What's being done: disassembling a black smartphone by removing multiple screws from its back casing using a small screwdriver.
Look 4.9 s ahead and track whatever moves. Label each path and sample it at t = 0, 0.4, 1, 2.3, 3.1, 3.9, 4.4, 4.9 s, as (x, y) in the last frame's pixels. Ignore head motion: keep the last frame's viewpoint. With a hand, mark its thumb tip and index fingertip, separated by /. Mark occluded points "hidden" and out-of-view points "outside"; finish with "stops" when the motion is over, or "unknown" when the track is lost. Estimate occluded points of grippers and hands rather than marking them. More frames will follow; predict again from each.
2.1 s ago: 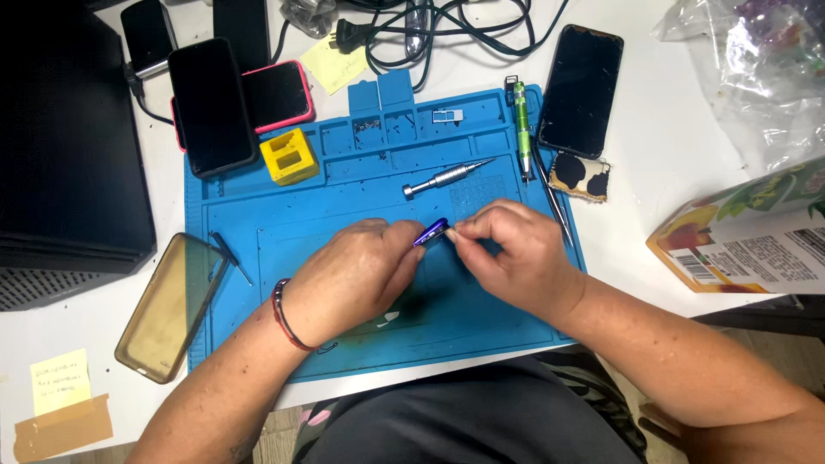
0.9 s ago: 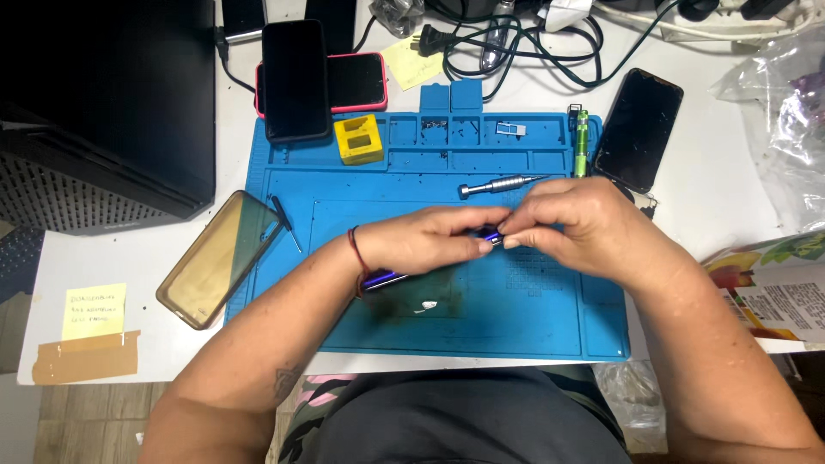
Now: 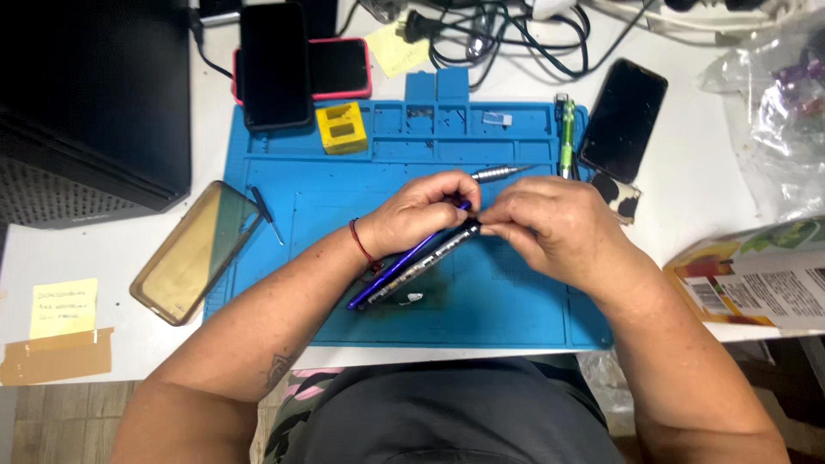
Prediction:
black smartphone body: (423, 264) (414, 267) (419, 256) (418, 258) (403, 256) (397, 255) (400, 250) (430, 272)
dark blue phone back cover: (406, 258) (380, 235) (295, 246) (286, 212) stops
metal opening pick: hidden hidden hidden (449, 261) hidden (458, 296) (481, 260) (504, 224)
left hand: (464, 214)/(480, 206) (409, 200)/(438, 171) (292, 190)/(305, 168) (408, 232)/(415, 218) (390, 231)/(382, 225) (379, 232)/(369, 228) (388, 226)/(381, 218) (416, 247)/(412, 241)
right hand: (478, 223)/(485, 225) (476, 221)/(469, 222) (483, 218)/(479, 214) (467, 216)/(467, 216) (435, 300)/(435, 285) (449, 280)/(445, 258) (458, 301)/(463, 287) (494, 235)/(495, 219)

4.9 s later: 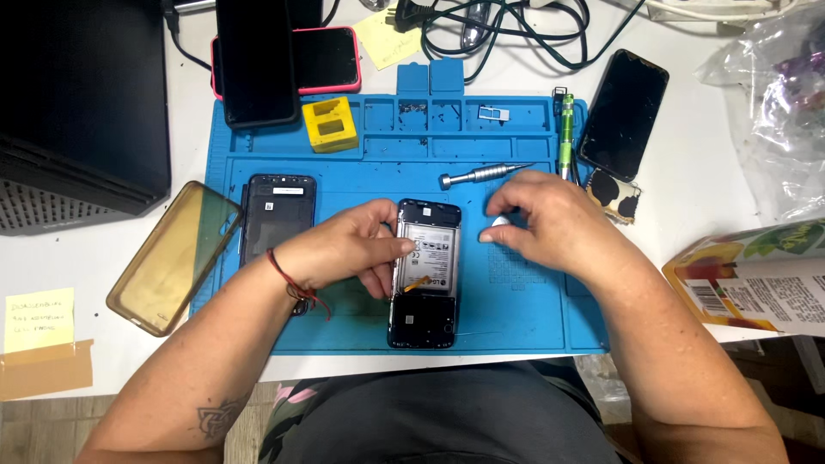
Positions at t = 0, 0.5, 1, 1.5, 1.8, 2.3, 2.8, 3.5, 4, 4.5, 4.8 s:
black smartphone body: (424, 273) (403, 265) (406, 262) (412, 259) stops
silver precision screwdriver: (483, 174) (481, 179) (493, 161) (472, 153) (479, 149) (473, 158) (461, 170) (463, 166) (463, 160) (449, 151) (455, 152)
left hand: (409, 247)/(406, 241) (375, 241)/(367, 243) (372, 291)/(380, 270) (381, 304)/(391, 272) (409, 289)/(415, 227) (414, 291)/(419, 228) (417, 292)/(421, 230) (477, 176)/(487, 137) (478, 162)/(485, 140) (468, 157)/(468, 131) (472, 157)/(471, 134)
right hand: (491, 234)/(491, 218) (493, 188)/(487, 170) (495, 175)/(501, 161) (454, 173)/(452, 152) (462, 163)/(459, 151) (452, 169)/(452, 157) (439, 182)/(435, 163) (452, 196)/(450, 189) (453, 174)/(472, 118) (483, 148)/(498, 101) (452, 181)/(475, 110)

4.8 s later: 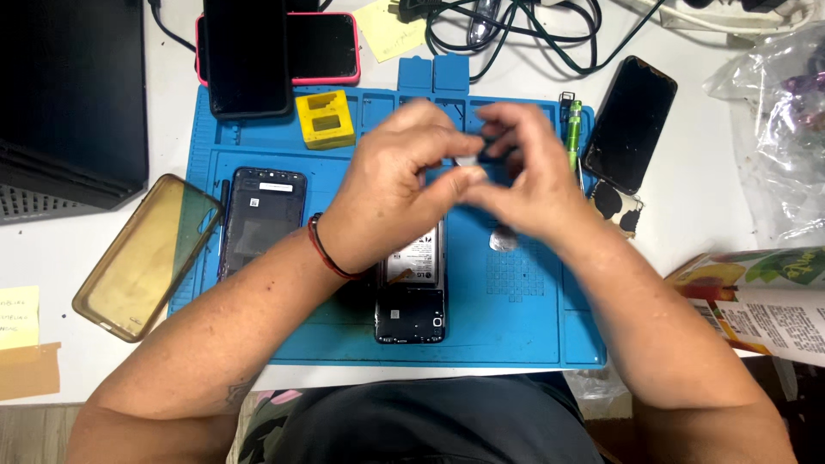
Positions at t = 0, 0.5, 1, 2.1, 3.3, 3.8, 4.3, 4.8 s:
silver precision screwdriver: (463, 164) (448, 157) (473, 161) (488, 149) (454, 181) (438, 184) (440, 177) (432, 165)
left hand: (480, 171)/(480, 145) (465, 162)/(466, 135) (474, 172)/(476, 123) (407, 185)/(407, 191) (393, 207)/(393, 216) (395, 192)/(404, 186) (458, 191)/(458, 173) (455, 177)/(449, 158)
right hand: (454, 189)/(482, 116) (468, 171)/(484, 124) (449, 188)/(455, 173) (466, 164)/(467, 145) (432, 195)/(435, 172) (425, 196)/(416, 172) (438, 209)/(430, 196) (459, 170)/(481, 108)

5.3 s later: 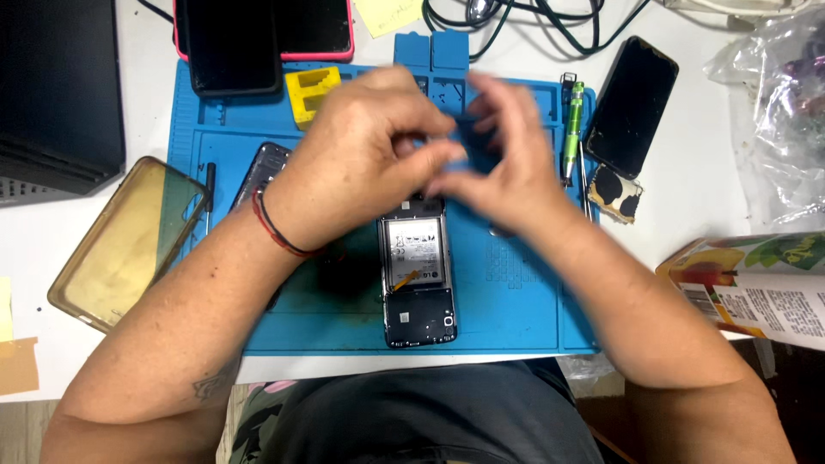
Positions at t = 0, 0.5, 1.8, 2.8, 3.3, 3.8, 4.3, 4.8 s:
silver precision screwdriver: (436, 142) (442, 149) (488, 147) (484, 157) (483, 164) (451, 159) (440, 157) (435, 166)
left hand: (461, 151)/(450, 139) (460, 157)/(457, 144) (409, 187)/(405, 191) (409, 186)/(412, 187) (417, 164)/(414, 163) (388, 160)/(391, 165) (386, 195)/(386, 198) (385, 192)/(385, 199)
right hand: (422, 188)/(470, 77) (425, 188)/(426, 163) (459, 152)/(461, 140) (453, 165)/(457, 155) (450, 177)/(452, 167) (425, 167)/(419, 158) (412, 167)/(409, 159) (405, 180)/(407, 166)

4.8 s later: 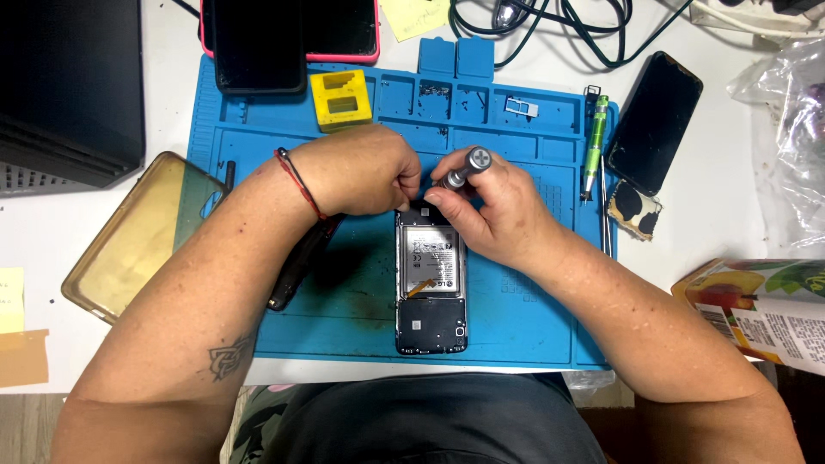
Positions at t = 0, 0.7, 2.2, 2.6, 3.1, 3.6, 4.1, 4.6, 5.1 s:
silver precision screwdriver: (460, 175) (459, 177) (448, 149) (448, 152) (461, 162) (482, 165) (469, 172) stops
left hand: (405, 198)/(405, 204) (406, 199)/(405, 206) (470, 162)/(465, 146) (468, 163)/(465, 153) (470, 167)/(479, 161) (420, 193)/(418, 197) (416, 192)/(415, 199) (411, 187)/(426, 190) (415, 190)/(427, 191)
right hand: (430, 188)/(432, 174) (428, 190)/(429, 174) (486, 149)/(512, 94) (437, 198)/(474, 113) (440, 195)/(453, 190) (460, 187)/(466, 169) (455, 192)/(457, 175) (454, 194)/(462, 181) (452, 198)/(464, 183)

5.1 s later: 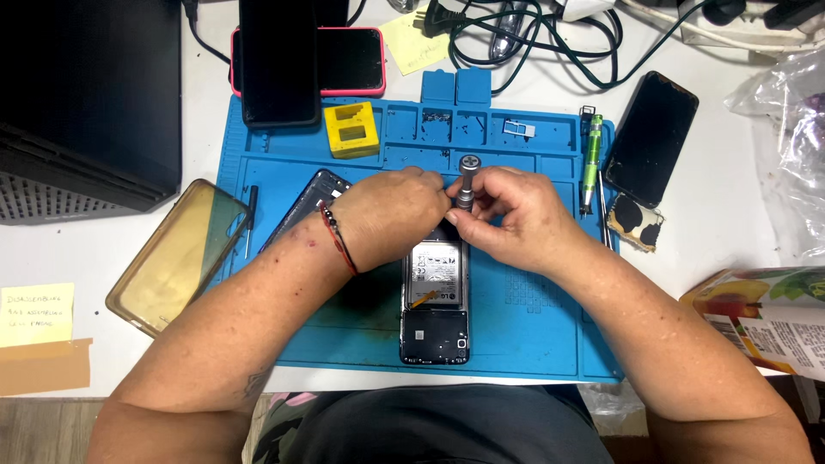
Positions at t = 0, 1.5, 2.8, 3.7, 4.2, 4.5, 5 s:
silver precision screwdriver: (465, 191) (449, 196) (422, 179) (408, 171) (443, 176) (470, 151) (450, 183)
left hand: (418, 207)/(429, 208) (406, 191)/(402, 193) (413, 189)/(420, 184) (426, 182)/(405, 174) (414, 176)/(415, 169) (430, 207)/(429, 184) (411, 187)/(422, 190)
right hand: (450, 213)/(461, 199) (421, 210)/(423, 188) (385, 227)/(407, 144) (454, 163)/(461, 98) (413, 205)/(419, 184) (439, 175)/(443, 151) (416, 212)/(422, 188)

